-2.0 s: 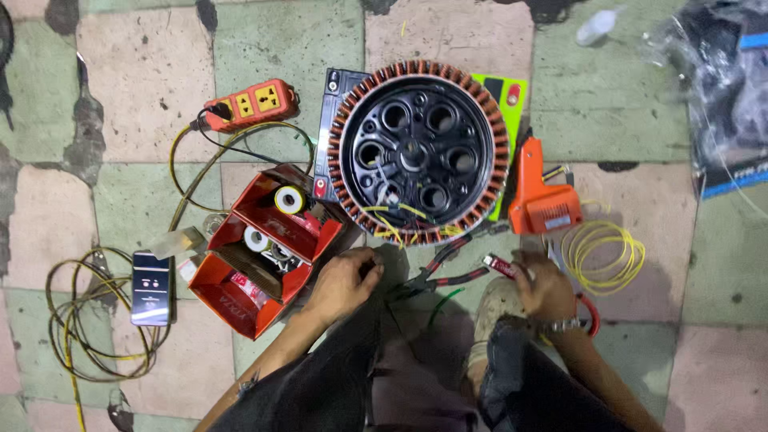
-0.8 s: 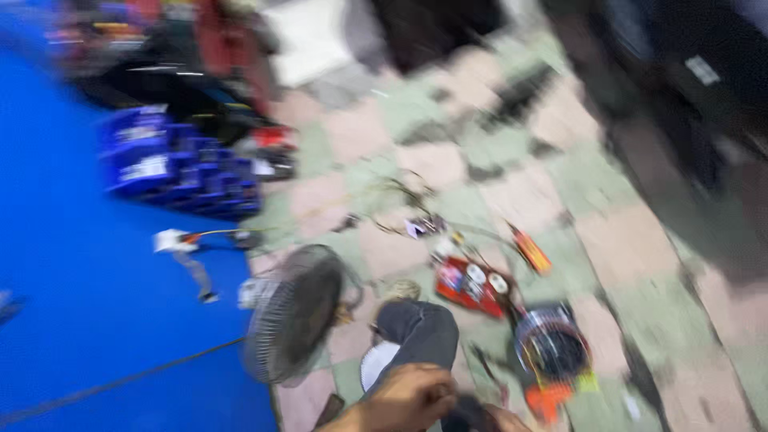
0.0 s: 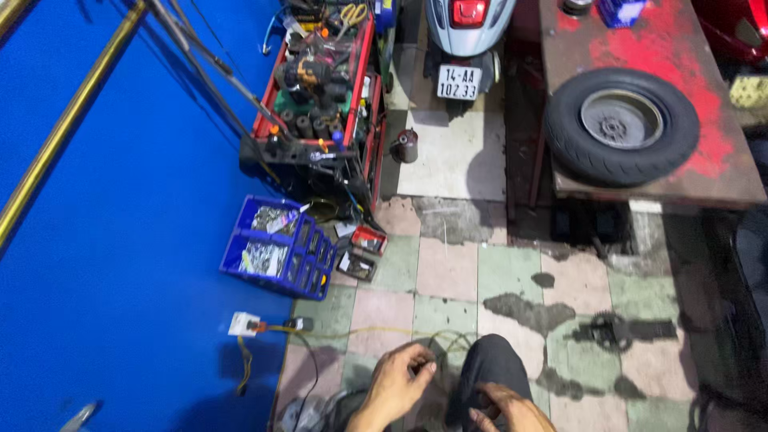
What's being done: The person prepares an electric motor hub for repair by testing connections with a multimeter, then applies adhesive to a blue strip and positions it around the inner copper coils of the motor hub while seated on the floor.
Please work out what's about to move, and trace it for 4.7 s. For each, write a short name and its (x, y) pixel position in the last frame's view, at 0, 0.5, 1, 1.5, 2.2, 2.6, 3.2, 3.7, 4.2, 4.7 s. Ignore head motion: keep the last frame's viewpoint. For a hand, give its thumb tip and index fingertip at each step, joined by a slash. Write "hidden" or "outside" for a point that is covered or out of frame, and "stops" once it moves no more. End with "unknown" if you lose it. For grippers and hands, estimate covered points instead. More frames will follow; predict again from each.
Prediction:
green digital multimeter: hidden hidden (367, 126) (416, 123) (394, 352) outside outside outside outside outside
red test probe with lead: hidden hidden hidden hidden (414, 344) (343, 425) outside outside outside outside
left hand: (432, 367)/(430, 362) (402, 228)/(400, 227) (371, 129)/(367, 131) (421, 134)/(413, 131) (404, 336)/(421, 340) (323, 428)/(330, 423) outside outside outside outside
right hand: (474, 411)/(481, 382) (425, 257)/(424, 242) (413, 228)/(417, 221) (408, 211)/(414, 211) (394, 345)/(410, 370) outside outside outside outside outside

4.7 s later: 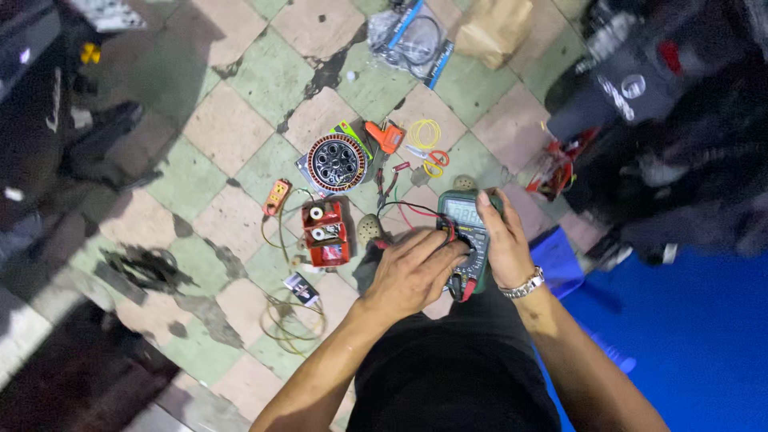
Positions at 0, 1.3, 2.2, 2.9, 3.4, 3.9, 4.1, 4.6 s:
green digital multimeter: (466, 240) (377, 165) (396, 188) (400, 194) (395, 172) (405, 193) stops
red test probe with lead: (379, 244) (340, 201) (369, 194) hidden hidden hidden (356, 208) (387, 169)
black test probe with lead: hidden hidden (367, 198) hidden hidden hidden (355, 216) (387, 172)
left hand: (460, 263)/(462, 247) (376, 172)/(369, 175) (386, 201)/(384, 198) (401, 207)/(398, 201) (355, 229)/(343, 210) (355, 229)/(358, 225) (380, 228)/(382, 227) (350, 191)/(349, 189)
right hand: (484, 198)/(473, 197) (379, 151)/(381, 145) (396, 161)/(390, 166) (399, 165)/(395, 168) (392, 155)/(392, 155) (372, 183)/(373, 186) (362, 209)/(362, 214) (382, 176)/(391, 183)

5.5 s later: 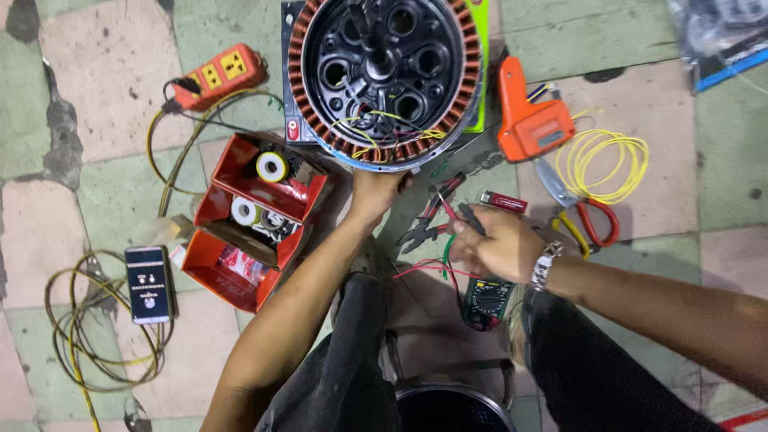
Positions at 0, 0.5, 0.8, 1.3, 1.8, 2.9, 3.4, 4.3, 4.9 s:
red test probe with lead: (451, 212) (447, 180) (444, 180) (444, 182) (444, 182) (453, 195) (441, 198) (429, 191) (432, 193)
black test probe with lead: (472, 220) (461, 183) (459, 185) (459, 187) (459, 186) (462, 199) (450, 198) (441, 193) (443, 195)
left hand: (409, 161)/(411, 161) (408, 177)/(402, 157) stops
right hand: (457, 227)/(458, 242) (448, 180)/(442, 183) (444, 180)/(436, 183) (444, 182)/(431, 179) (444, 181)/(431, 179) (465, 186)/(447, 200) (452, 194)/(440, 205) (434, 203)/(432, 210) (437, 203)/(435, 212)

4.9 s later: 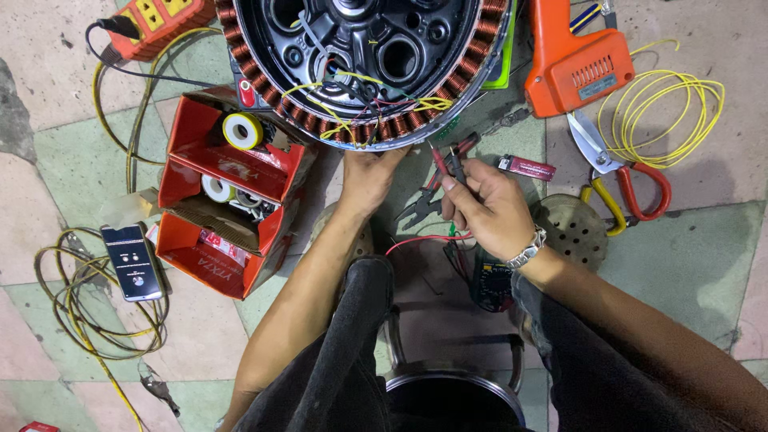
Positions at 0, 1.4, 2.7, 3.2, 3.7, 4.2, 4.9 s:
green digital multimeter: (493, 278) (493, 278) (493, 278) (493, 278) (496, 272) (477, 241) (473, 222)
red test probe with lead: (440, 166) (441, 176) (439, 197) (442, 198) (442, 191) stops
black test probe with lead: (455, 167) (454, 167) (451, 172) (461, 163) hidden hidden (453, 151)
left hand: (409, 139)/(407, 124) (438, 160)/(433, 140) (437, 175)/(432, 152) (431, 171)/(427, 147) (433, 163)/(427, 142) (433, 168)/(427, 145) (434, 164)/(430, 138)
right hand: (447, 180)/(446, 188) (444, 176)/(436, 170) (448, 184)/(432, 176) (454, 172)/(457, 140) (485, 255)/(533, 221) (466, 218)/(524, 184) (461, 164)/(454, 134)

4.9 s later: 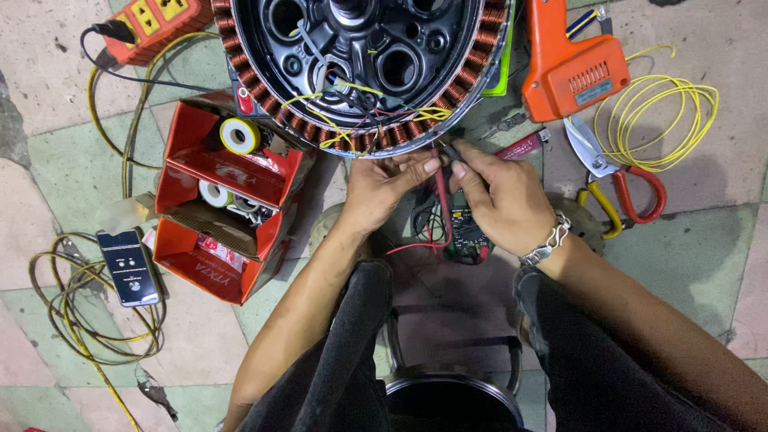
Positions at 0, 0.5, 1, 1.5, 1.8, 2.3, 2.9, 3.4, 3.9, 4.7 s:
red test probe with lead: (442, 192) (446, 188) (455, 182) stops
black test probe with lead: (451, 152) (450, 149) (452, 137) stops
left hand: (431, 166)/(428, 139) (436, 163)/(431, 134) (444, 149)/(438, 135) (442, 150)/(434, 131) (444, 150)/(438, 124) (442, 152)/(435, 130) (442, 151)/(433, 128) (442, 152)/(435, 131) stops
right hand: (458, 166)/(452, 136) (454, 162)/(447, 155) (458, 148)/(451, 154) (458, 149)/(452, 157) (461, 152)/(454, 149) stops

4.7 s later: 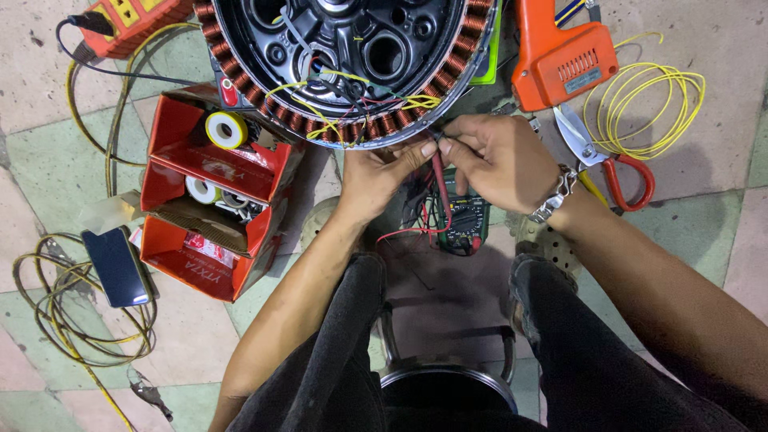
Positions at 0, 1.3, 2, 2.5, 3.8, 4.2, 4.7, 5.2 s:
green digital multimeter: (462, 218) (462, 218) (504, 203) outside hidden hidden hidden hidden
black test probe with lead: (438, 137) (454, 165) hidden hidden hidden hidden hidden hidden
left hand: (431, 148)/(424, 131) (416, 146)/(406, 129) (394, 237)/(389, 211) (363, 256)/(358, 233) unknown
right hand: (445, 148)/(440, 145) (434, 188)/(435, 180) (499, 190)/(534, 150) outside unknown

